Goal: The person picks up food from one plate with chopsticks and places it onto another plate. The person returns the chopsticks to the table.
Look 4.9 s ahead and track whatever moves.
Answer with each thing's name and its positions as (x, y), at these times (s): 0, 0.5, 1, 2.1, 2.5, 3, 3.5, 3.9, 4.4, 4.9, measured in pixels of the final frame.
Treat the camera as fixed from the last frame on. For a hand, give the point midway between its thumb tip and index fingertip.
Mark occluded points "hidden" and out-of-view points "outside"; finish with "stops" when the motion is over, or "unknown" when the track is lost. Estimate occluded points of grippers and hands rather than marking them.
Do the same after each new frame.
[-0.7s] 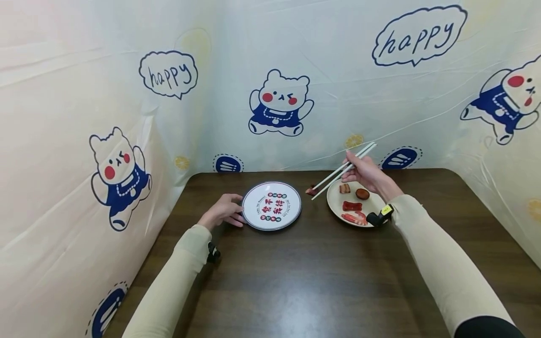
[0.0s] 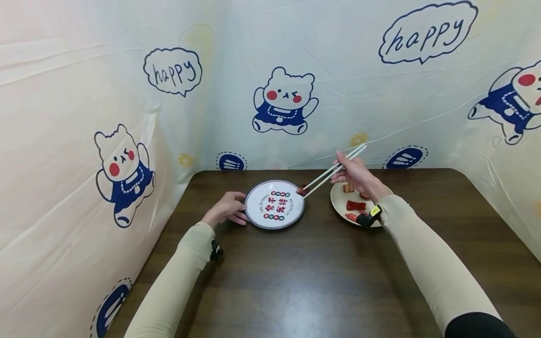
pair of pale chopsticks: (334, 170) (322, 171) (312, 175) (299, 181) (297, 183) (295, 183) (294, 183) (293, 181) (294, 178) (298, 176)
dark brown meat piece: (301, 192) (292, 194) (283, 198) (270, 203) stops
right hand: (328, 158) (316, 161) (305, 165) (291, 172) (289, 173) (287, 174) (285, 173) (284, 171) (285, 168) (290, 166)

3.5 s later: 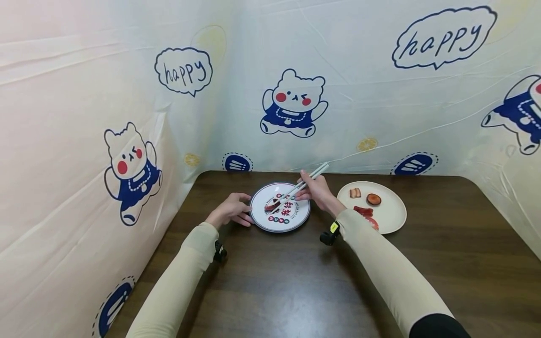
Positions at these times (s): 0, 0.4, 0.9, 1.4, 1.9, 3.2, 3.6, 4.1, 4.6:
pair of pale chopsticks: (301, 186) (300, 184) (301, 181) (306, 179) (316, 180) (331, 182) (338, 181) (349, 181) (359, 181)
right hand: (292, 176) (291, 173) (292, 170) (297, 169) (307, 171) (324, 170) (331, 170) (343, 170) (354, 170)

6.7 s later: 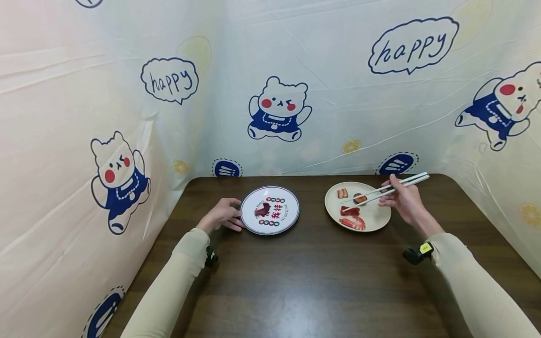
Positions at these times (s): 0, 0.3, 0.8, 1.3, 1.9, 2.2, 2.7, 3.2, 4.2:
red meat slice: (350, 210) (350, 210) (350, 210) (350, 210) (349, 208) (348, 209) (347, 210) (346, 207) (350, 195)

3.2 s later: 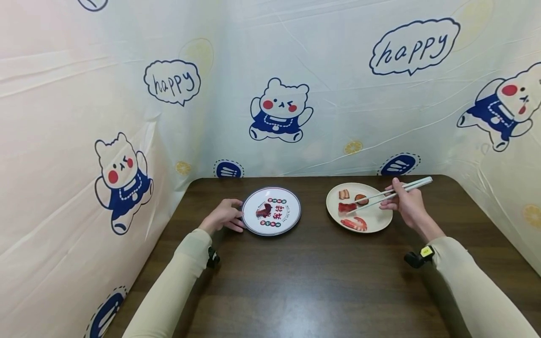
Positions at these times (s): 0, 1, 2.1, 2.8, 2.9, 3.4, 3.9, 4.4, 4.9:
pair of pale chopsticks: (389, 195) (393, 185) (389, 179) (379, 177) (377, 177) (372, 177) (363, 177) (355, 178) (348, 178)
red meat slice: (347, 207) (352, 196) (350, 193) (342, 193) (341, 193) (336, 194) (330, 195) (323, 196) (318, 196)
right hand: (383, 185) (388, 177) (385, 171) (374, 169) (373, 168) (368, 168) (359, 167) (351, 167) (346, 167)

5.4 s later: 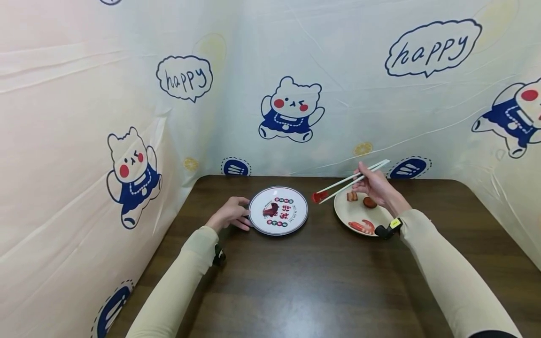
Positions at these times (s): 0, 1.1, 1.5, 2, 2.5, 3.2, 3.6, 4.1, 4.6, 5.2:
pair of pale chopsticks: (353, 180) (337, 181) (332, 180) (325, 181) (320, 183) (313, 184) stops
red meat slice: (320, 197) (304, 198) (298, 198) (292, 198) (286, 198) (281, 198) stops
right hand: (350, 169) (334, 170) (327, 170) (320, 171) (315, 173) (309, 174) stops

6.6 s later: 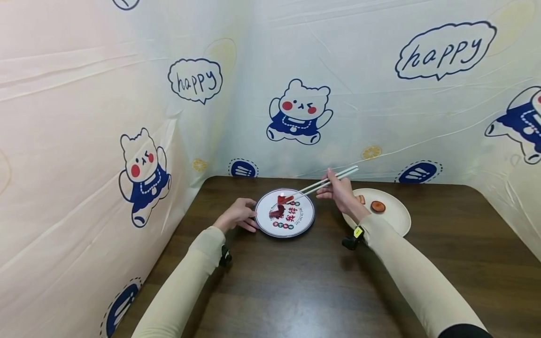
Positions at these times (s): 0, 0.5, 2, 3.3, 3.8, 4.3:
pair of pale chopsticks: (323, 183) (325, 185) (340, 188) (362, 186) (370, 186) (382, 187)
right hand: (318, 174) (319, 175) (334, 178) (358, 176) (365, 177) (378, 179)

